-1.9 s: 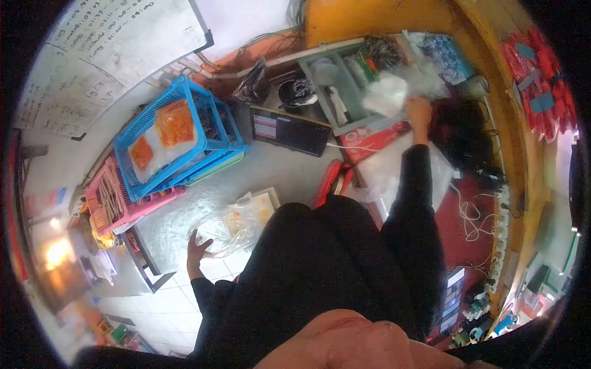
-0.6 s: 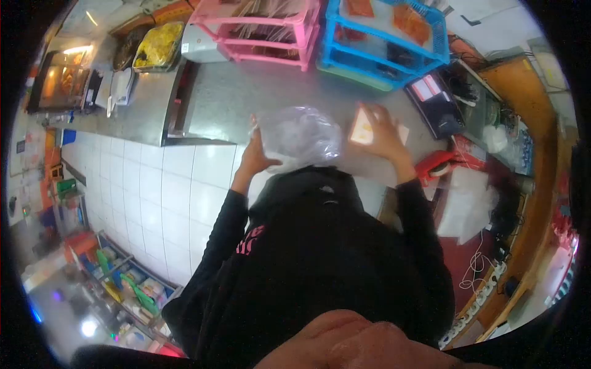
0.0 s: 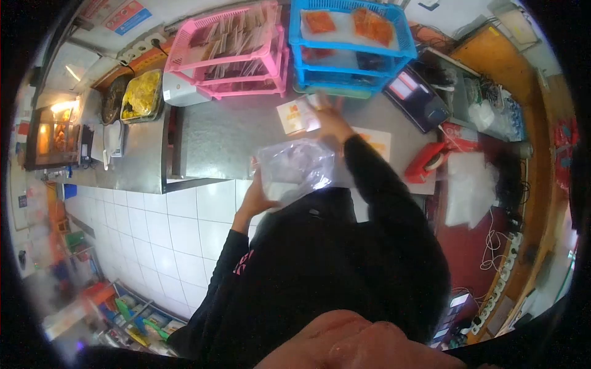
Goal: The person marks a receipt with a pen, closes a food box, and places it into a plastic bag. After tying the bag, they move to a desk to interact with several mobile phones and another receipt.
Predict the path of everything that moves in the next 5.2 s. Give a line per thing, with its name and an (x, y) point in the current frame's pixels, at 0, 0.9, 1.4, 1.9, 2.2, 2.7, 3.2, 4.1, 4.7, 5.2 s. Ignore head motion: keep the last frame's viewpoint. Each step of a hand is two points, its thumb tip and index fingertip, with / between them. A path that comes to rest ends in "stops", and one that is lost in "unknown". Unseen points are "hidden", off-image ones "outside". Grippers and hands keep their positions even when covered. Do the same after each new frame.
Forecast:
clear plastic bag: (295, 170) (308, 161) (304, 161) (313, 172) (309, 155) (325, 165) (353, 164) (455, 110) (373, 158) (379, 148)
printed cardboard food box: (300, 114) (299, 114) (295, 114) (275, 128) (300, 159) (310, 169) (349, 160) (478, 111) (374, 157) (391, 152)
printed cardboard food box: (371, 144) (302, 163) (297, 157) (303, 167) hidden hidden hidden (410, 282) hidden hidden
left hand: (281, 206)/(255, 160) (297, 194)/(268, 153) (296, 192)/(267, 152) (291, 185)/(265, 149) (287, 185)/(270, 146) (364, 177)/(354, 127) (389, 233)/(411, 192) (407, 176)/(431, 131) (372, 161)/(371, 154) (383, 156)/(375, 158)
right hand: (319, 139)/(306, 97) (312, 170)/(293, 148) (296, 116)/(278, 101) (283, 157)/(272, 97) (314, 173)/(286, 147) (366, 183)/(344, 159) (336, 163)/(340, 149) (540, 164)/(544, 133) (366, 153)/(366, 145) (460, 93)/(459, 93)

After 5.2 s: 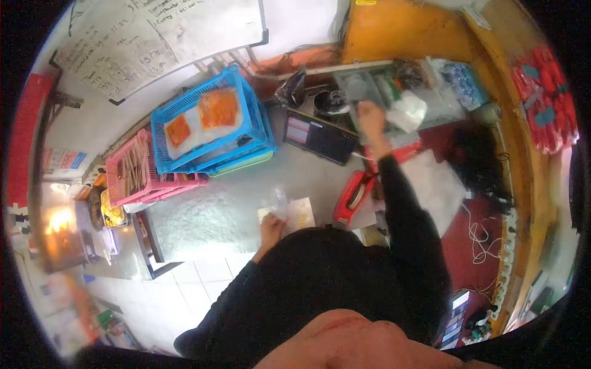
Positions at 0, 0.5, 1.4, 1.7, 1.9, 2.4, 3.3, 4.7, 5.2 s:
clear plastic bag: (284, 210) (283, 211) (283, 222) (276, 221) (277, 219) (276, 218) (275, 218) (448, 318) (448, 318)
printed cardboard food box: (289, 216) (287, 216) (280, 227) (282, 219) (285, 215) (286, 214) (284, 215) (448, 307) (448, 307)
left hand: (286, 220)/(281, 224) (286, 220)/(279, 228) (278, 227)/(276, 223) (279, 216)/(279, 217) (277, 218)/(282, 217) (276, 222)/(279, 220) (269, 216)/(271, 206) (483, 363)/(488, 361) (495, 359)/(501, 354)
right hand: (359, 107)/(359, 107) (369, 93)/(374, 96) (284, 224)/(289, 209) (280, 232)/(284, 219) (282, 228)/(280, 225) (284, 225)/(284, 227) (276, 222)/(278, 220) outside/(489, 367) (484, 357)/(490, 353)

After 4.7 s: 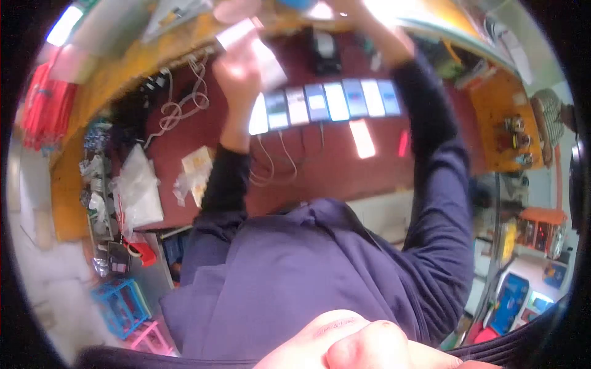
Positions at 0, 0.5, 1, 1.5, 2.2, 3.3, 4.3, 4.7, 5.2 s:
white paper receipt: (254, 51) (245, 72) (236, 95) (228, 117) (186, 167) (188, 165) (196, 165) (184, 165) (200, 162)
left hand: (261, 50)/(258, 34) outside unknown
right hand: (302, 26)/(286, 12) (338, 26)/(330, 14) unknown

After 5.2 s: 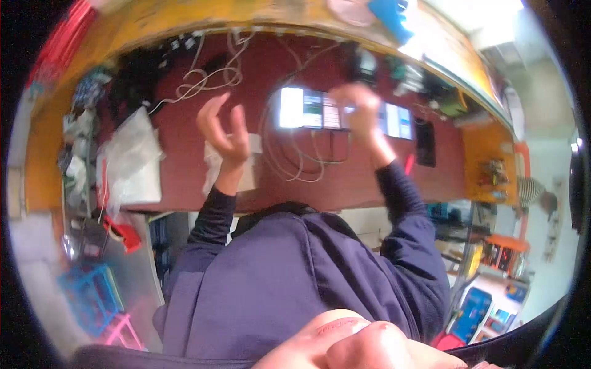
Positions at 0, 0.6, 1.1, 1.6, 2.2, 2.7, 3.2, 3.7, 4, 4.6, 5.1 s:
clear plastic bag: (231, 164) (231, 164) (231, 164) (228, 169) (228, 166) (230, 163) (203, 147) (177, 132) (171, 133) (195, 121) (192, 123)
printed cardboard food box: (233, 163) (233, 163) (233, 163) (232, 164) (233, 162) (235, 161) (204, 146) (180, 133) (173, 133) (199, 122) (195, 123)
white paper receipt: (242, 143) (242, 143) (235, 146) (228, 149) (234, 147) (234, 145) (206, 126) (175, 110) (168, 113) (204, 111) (204, 109)
left hand: (243, 108)/(233, 98) (415, 43)/(409, 31) (279, 111)/(257, 105) (252, 168)/(209, 150) (250, 169)/(216, 145) (251, 168)/(215, 141) (211, 148)/(193, 113) (190, 129)/(171, 123) (180, 133)/(157, 127) (215, 131)/(191, 97) (348, 144)/(341, 134)
right hand: (341, 102)/(335, 97) (429, 41)/(419, 32) (400, 76)/(397, 72) (235, 148)/(233, 146) (237, 147)/(231, 135) (239, 135)/(241, 134) (323, 111)/(332, 101) (349, 125)/(357, 114) (383, 152)/(391, 143) (376, 163)/(390, 153) (376, 157)/(389, 145)

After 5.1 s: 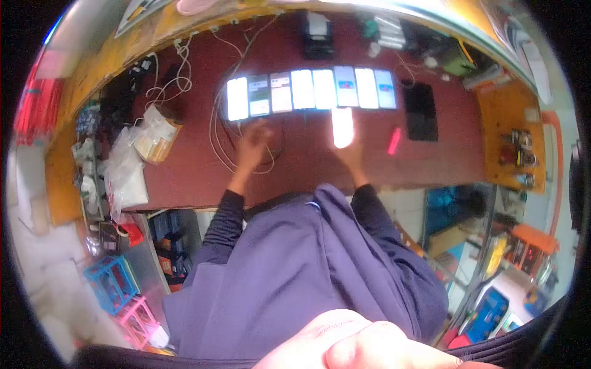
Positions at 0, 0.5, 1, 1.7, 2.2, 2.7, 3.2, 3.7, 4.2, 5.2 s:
phone with patterned case: (343, 126) (246, 113) (168, 111) (192, 114) stops
long receipt with QR code: hidden hidden hidden (367, 102) (344, 149) (344, 131) (277, 82) (310, 133) (335, 96) (346, 16)
small receipt stub: hidden hidden hidden hidden hidden hidden hidden hidden (372, 130) (396, 118)
left hand: (269, 133)/(263, 123) (225, 111)/(240, 104) (188, 107)/(185, 105) (224, 107)/(222, 102) (289, 100)/(294, 87) (322, 106)/(320, 97) (233, 39)/(246, 21) (318, 110)/(316, 84) (353, 83)/(345, 78) (362, 5)/(360, 2)
right hand: (330, 138)/(349, 121) (269, 106)/(274, 78) (331, 38)/(338, 27) (354, 82)/(346, 73) (352, 147)/(351, 143) (349, 120)/(352, 111) (322, 127)/(315, 124) (334, 124)/(330, 118) (378, 89)/(372, 89) (398, 111)/(399, 107)

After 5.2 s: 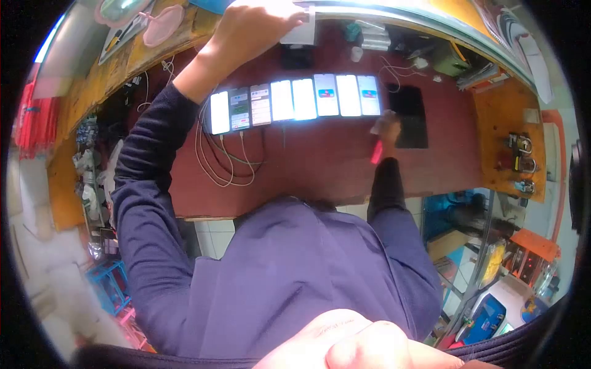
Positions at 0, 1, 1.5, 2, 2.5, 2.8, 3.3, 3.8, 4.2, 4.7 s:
long receipt with QR code: (298, 28) (319, 24) (314, 27) stops
left hand: (299, 17)/(298, 14) (306, 40)/(290, 14) (183, 156)/(171, 159) (199, 186)/(185, 190) stops
right hand: (383, 118)/(383, 114) (265, 127)/(262, 113) (270, 134)/(264, 120) (269, 128)/(265, 113) (268, 128)/(262, 116) (266, 125)/(260, 110) (257, 101)/(255, 82) (257, 109)/(253, 100) (261, 116)/(259, 101) (258, 116)/(256, 100)

